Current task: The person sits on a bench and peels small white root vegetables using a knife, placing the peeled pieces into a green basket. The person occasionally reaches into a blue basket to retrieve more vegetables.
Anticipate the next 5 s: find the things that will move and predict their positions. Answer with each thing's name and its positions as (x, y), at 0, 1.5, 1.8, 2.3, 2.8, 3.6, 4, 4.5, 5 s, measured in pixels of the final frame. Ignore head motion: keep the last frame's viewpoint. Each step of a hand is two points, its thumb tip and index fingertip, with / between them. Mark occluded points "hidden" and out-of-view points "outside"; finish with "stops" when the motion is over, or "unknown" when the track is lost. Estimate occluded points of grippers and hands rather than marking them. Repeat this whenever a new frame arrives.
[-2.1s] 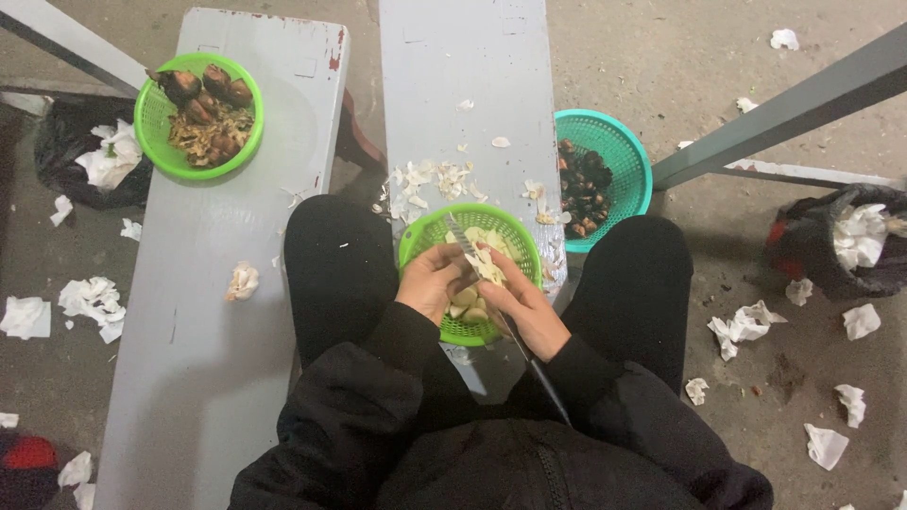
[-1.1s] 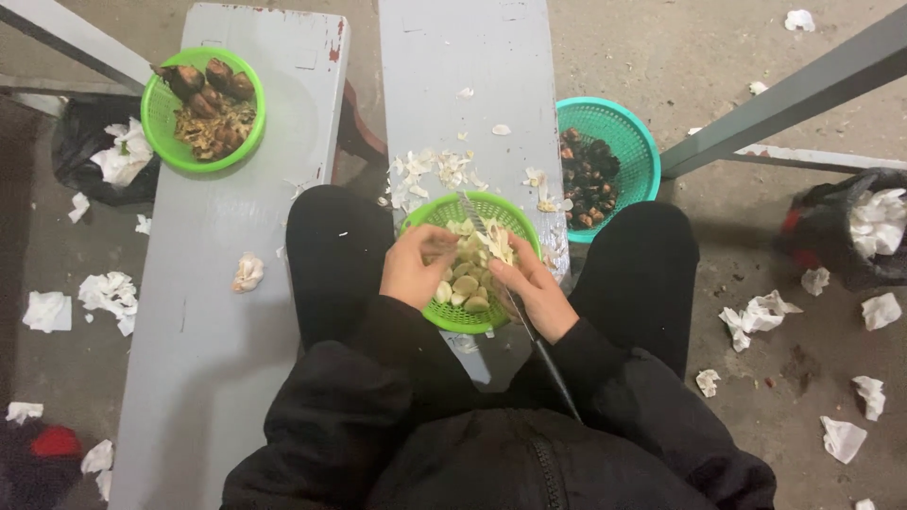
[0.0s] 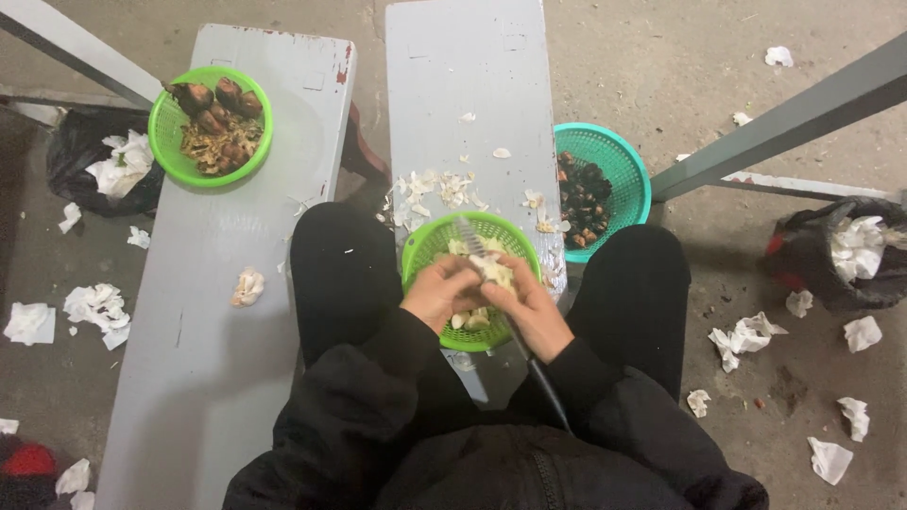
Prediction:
left hand: (489, 276)/(485, 269) (483, 268)/(480, 265) (472, 259)/(469, 259) (466, 267)/(463, 266) (477, 263)/(469, 263) (471, 312)/(470, 289) (468, 277)/(469, 260) (472, 258)/(470, 246) (475, 261)/(472, 246)

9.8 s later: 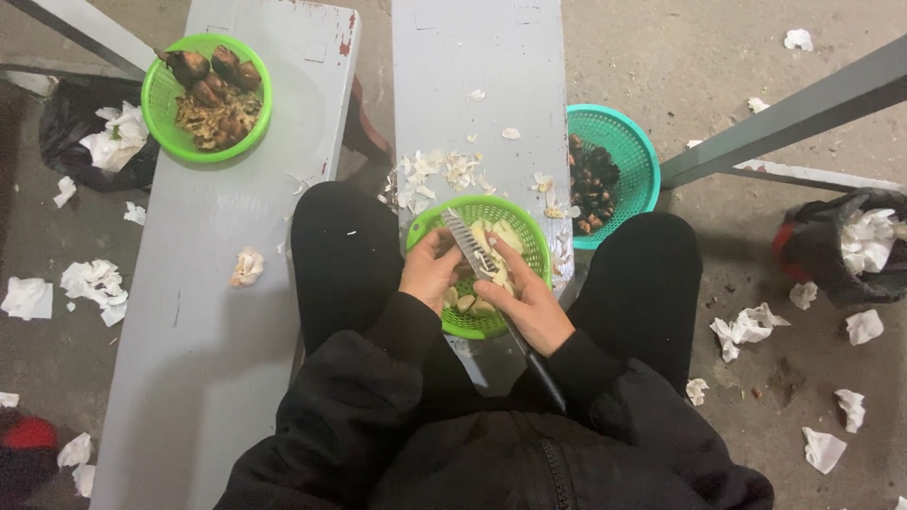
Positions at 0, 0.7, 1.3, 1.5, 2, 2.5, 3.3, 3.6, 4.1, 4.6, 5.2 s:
knife with ridged blade and black handle: (500, 309) (500, 307) (502, 308) (500, 309) (502, 305) (506, 305) (524, 300) (501, 310) (500, 309) (509, 305) (502, 309)
left hand: (477, 238)/(474, 234) (476, 245)/(473, 239) (474, 253)/(473, 233) (465, 244)/(465, 228) (479, 252)/(474, 241) (482, 251)/(481, 234) (483, 247)/(481, 235) (467, 247)/(472, 223) (476, 241)/(471, 237) (489, 261)/(486, 255) (478, 246)/(472, 244)
right hand: (473, 281)/(491, 232) (480, 279)/(493, 233) (477, 284)/(489, 238) (474, 284)/(487, 231) (479, 277)/(489, 244) (481, 279)/(490, 243) (504, 260)/(511, 221) (472, 282)/(489, 230) (471, 280)/(488, 234) (481, 278)/(493, 242) (471, 280)/(485, 232)

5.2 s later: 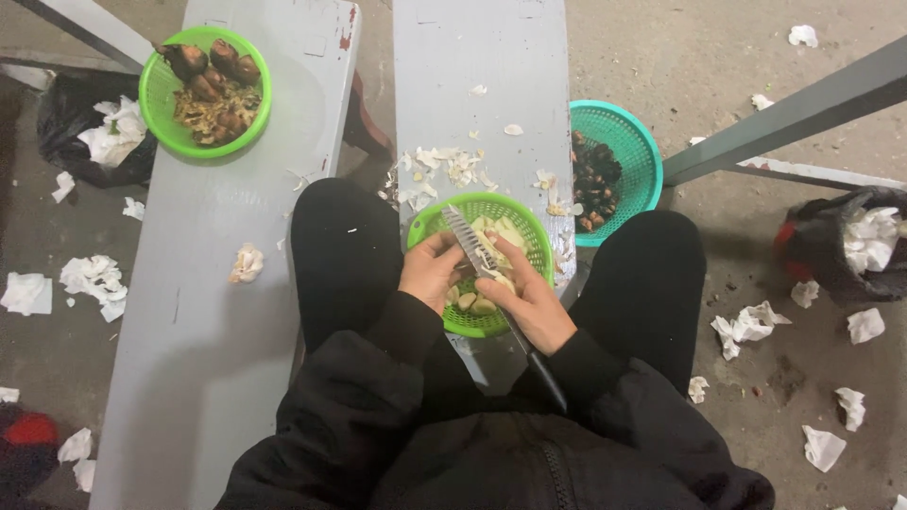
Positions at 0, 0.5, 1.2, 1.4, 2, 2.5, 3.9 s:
left hand: (479, 244)/(473, 241) (480, 241)/(476, 240) (494, 258)/(495, 252) (477, 245)/(474, 241) (475, 246)/(474, 240) (477, 248)/(474, 242) (449, 286)/(436, 282)
right hand: (472, 279)/(486, 230) (469, 283)/(484, 234) (487, 266)/(497, 241) (476, 276)/(489, 232) (469, 274)/(489, 233) (468, 274)/(492, 232) (475, 275)/(505, 219)

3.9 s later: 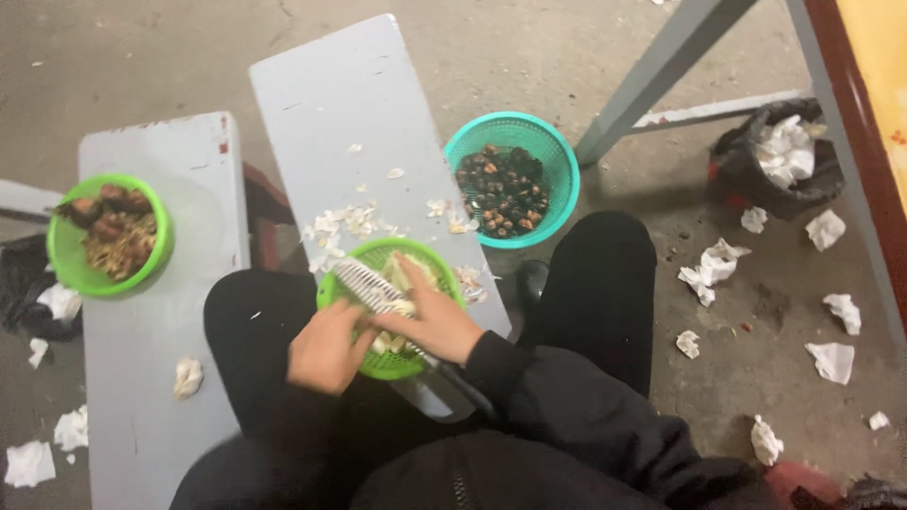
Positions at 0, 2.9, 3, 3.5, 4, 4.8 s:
knife with ridged blade and black handle: (411, 337) hidden hidden (417, 242) (443, 240) (480, 262)
small peeled white garlic piece: hidden (471, 191) (455, 171) hidden hidden hidden
left hand: (380, 334)/(367, 334) (353, 304)/(343, 276) (357, 302)/(344, 274) (347, 250)/(321, 228) (355, 268)/(333, 240) (415, 238)/(419, 237)
right hand: (365, 324)/(395, 260) (473, 192)/(473, 184) (458, 169)/(460, 168) (404, 199)/(395, 196) (405, 243)/(391, 202) (443, 241)/(446, 226)

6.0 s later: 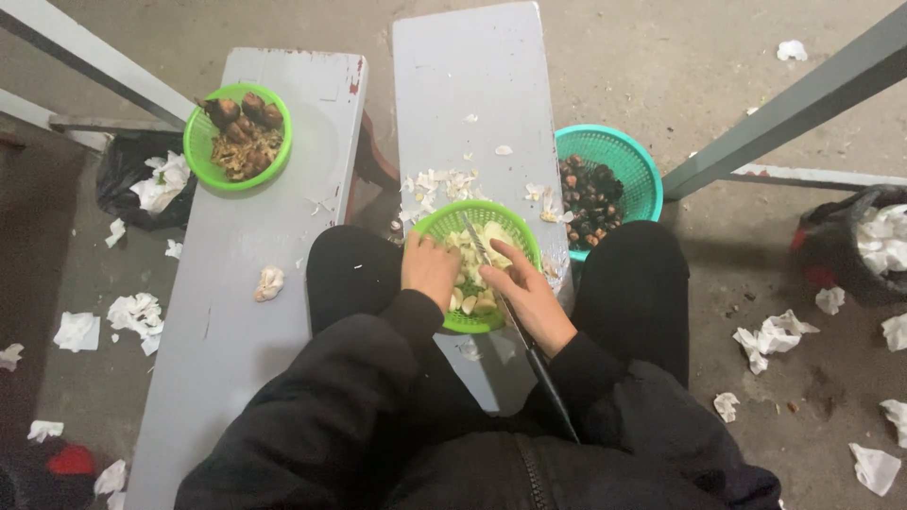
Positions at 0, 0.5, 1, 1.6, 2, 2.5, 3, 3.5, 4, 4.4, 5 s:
knife with ridged blade and black handle: (514, 320) (494, 325) (496, 319) (495, 318) (494, 318) (492, 316) (494, 318) (496, 314) (494, 316) (508, 314) (497, 318)
left hand: (451, 269)/(451, 261) (463, 271)/(459, 252) (474, 264)/(467, 260) (473, 262)/(465, 258) (474, 260)/(466, 261) (471, 261)/(464, 262) (471, 261)/(467, 262) (477, 263)/(474, 260) (471, 267)/(470, 259) (457, 284)/(458, 269) (453, 254)/(451, 242)
right hand: (481, 267)/(492, 241) (448, 287)/(463, 248) (464, 288)/(477, 255) (467, 293)/(482, 249) (467, 292)/(481, 251) (463, 292)/(477, 251) (466, 287)/(481, 253) (457, 282)/(470, 251) (463, 284)/(477, 254) (474, 268)/(493, 243) (465, 277)/(480, 239)

